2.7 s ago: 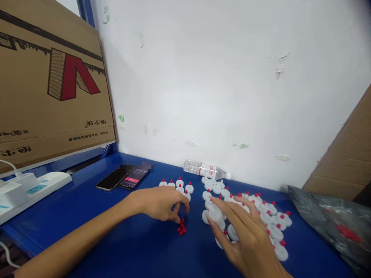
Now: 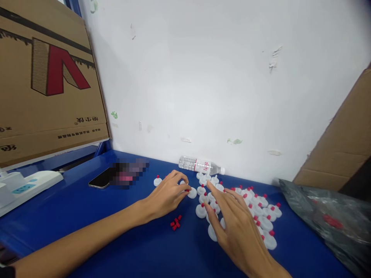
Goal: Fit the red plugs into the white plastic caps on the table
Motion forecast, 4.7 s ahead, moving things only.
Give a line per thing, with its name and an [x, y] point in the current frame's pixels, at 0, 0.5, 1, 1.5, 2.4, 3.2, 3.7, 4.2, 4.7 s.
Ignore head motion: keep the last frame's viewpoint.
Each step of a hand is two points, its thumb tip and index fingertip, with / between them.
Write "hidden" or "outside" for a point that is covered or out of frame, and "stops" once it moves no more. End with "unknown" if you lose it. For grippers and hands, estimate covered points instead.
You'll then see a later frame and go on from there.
white plastic cap: hidden hidden hidden [199, 175] [209, 204] [206, 205] [206, 207] [202, 209] [202, 211]
left hand: [187, 192]/[192, 192] [184, 191]/[193, 187] [198, 176]/[204, 174] [197, 169]/[198, 172] [191, 199]/[195, 200] [182, 223]/[182, 224] [189, 203]/[192, 203] [194, 206]/[196, 204] [197, 207]/[197, 208]
right hand: [210, 206]/[207, 183] [209, 206]/[205, 184] [210, 210]/[196, 203] [213, 210]/[198, 204] [212, 208]/[204, 187] [209, 208]/[202, 196] [211, 209]/[204, 200] [209, 210]/[202, 203] [205, 216]/[202, 206]

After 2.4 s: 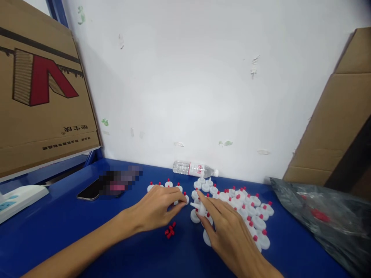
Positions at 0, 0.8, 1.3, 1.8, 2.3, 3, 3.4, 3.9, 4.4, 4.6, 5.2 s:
white plastic cap: [201, 208] [198, 209] [198, 212] [195, 214] [195, 216] [193, 225] [192, 225] [191, 226] [184, 177] [179, 174] hidden
left hand: [183, 204]/[187, 205] [175, 230]/[175, 232] [182, 209]/[185, 209] [186, 211]/[189, 209] [189, 213]/[190, 214] [189, 217]/[180, 231] [189, 216]/[178, 232] [191, 213]/[176, 232] [179, 171]/[173, 184] [177, 172]/[175, 173] [200, 183]/[199, 183]
right hand: [204, 212]/[196, 192] [201, 212]/[194, 201] [204, 213]/[196, 205] [202, 215]/[194, 208] [197, 221]/[193, 211] [197, 229]/[192, 228] [197, 229]/[189, 225] [196, 229]/[186, 219] [205, 208]/[199, 197] [215, 206]/[204, 201] [220, 205]/[207, 203]

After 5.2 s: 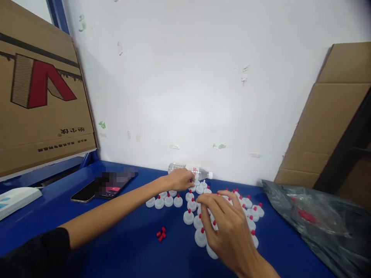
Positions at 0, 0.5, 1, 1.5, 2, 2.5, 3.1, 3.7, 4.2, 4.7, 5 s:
white plastic cap: [192, 187] [193, 203] [191, 209] [190, 211] [188, 213] [188, 214] [186, 214] [188, 207] [188, 207] [188, 211] [189, 208]
small red plug: hidden hidden hidden [167, 228] [175, 220] [181, 215] [179, 213] [182, 216] [187, 222] [186, 225] [187, 220]
left hand: [193, 185]/[193, 185] [193, 196]/[194, 201] [162, 229]/[167, 227] [165, 229]/[168, 230] [172, 223]/[172, 223] [175, 219]/[178, 217] [174, 217]/[177, 215] [176, 220]/[178, 217] [185, 227]/[186, 200] [183, 229]/[187, 199] [184, 224]/[188, 200]
right hand: [208, 205]/[196, 204] [191, 210]/[192, 190] [190, 212]/[187, 198] [189, 214]/[185, 199] [188, 215]/[184, 201] [193, 214]/[186, 208] [191, 214]/[184, 207] [190, 216]/[182, 197] [180, 229]/[184, 200] [184, 224]/[180, 206] [181, 225]/[184, 199]

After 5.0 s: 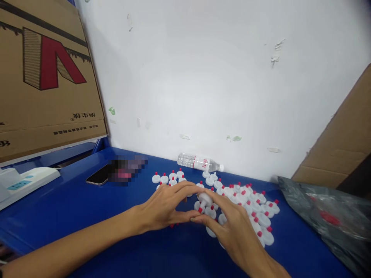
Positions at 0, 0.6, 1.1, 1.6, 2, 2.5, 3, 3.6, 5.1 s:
white plastic cap: [205, 199] [202, 208] [196, 206] [164, 165] [163, 174] stops
small red plug: [201, 210] [196, 203] hidden hidden hidden hidden [162, 168] stops
white plastic cap: hidden hidden hidden hidden hidden hidden hidden [207, 179] [201, 195]
left hand: [199, 214]/[203, 191] [195, 209]/[198, 203] [192, 195]/[188, 201] [158, 164]/[166, 165] [163, 166]/[165, 168] [170, 164]/[170, 167] [173, 183]/[178, 183] [162, 228]/[173, 217] [188, 190]/[188, 188]
right hand: [196, 215]/[198, 190] [196, 213]/[196, 205] [196, 213]/[197, 207] [203, 207]/[199, 210] [204, 206]/[201, 214] [213, 199]/[208, 201] [216, 193]/[212, 185] [212, 187]/[207, 178] [205, 200]/[193, 188]

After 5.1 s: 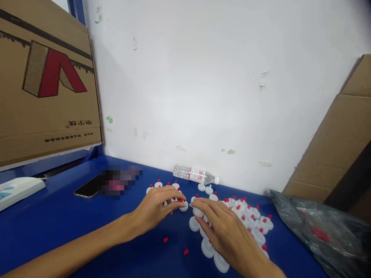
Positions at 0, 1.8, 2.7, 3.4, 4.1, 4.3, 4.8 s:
white plastic cap: [198, 211] hidden [187, 192] stops
small red plug: [183, 202] hidden [189, 187] stops
white plastic cap: hidden hidden [200, 186] [185, 193] [183, 195] [179, 196] [178, 195]
small red plug: [186, 252] hidden hidden [174, 195] [172, 196] [171, 197] hidden
left hand: [186, 205]/[186, 203] outside [171, 216]/[184, 217] [173, 197]/[179, 195] [173, 197]/[177, 197] [171, 197]/[170, 207] [170, 191]/[168, 205]
right hand: [203, 216]/[190, 203] [202, 185]/[195, 181] [203, 182]/[212, 200] [185, 201]/[176, 189] [181, 204]/[169, 186] [178, 205]/[167, 189] [176, 201]/[166, 193]

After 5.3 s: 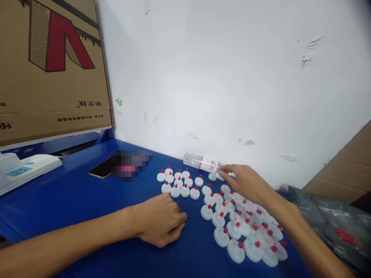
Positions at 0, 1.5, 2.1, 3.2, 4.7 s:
white plastic cap: [212, 177] [208, 177] [218, 171] [191, 190] [211, 186]
small red plug: hidden hidden [186, 189] [183, 186] [213, 181]
left hand: [181, 227]/[174, 227] [190, 209]/[199, 206] [186, 192]/[195, 185] [189, 188]/[184, 200] [187, 195]/[195, 195]
right hand: [221, 171]/[219, 173] [210, 180]/[204, 180] [210, 173]/[211, 173] [193, 194]/[193, 187] [220, 183]/[217, 178]

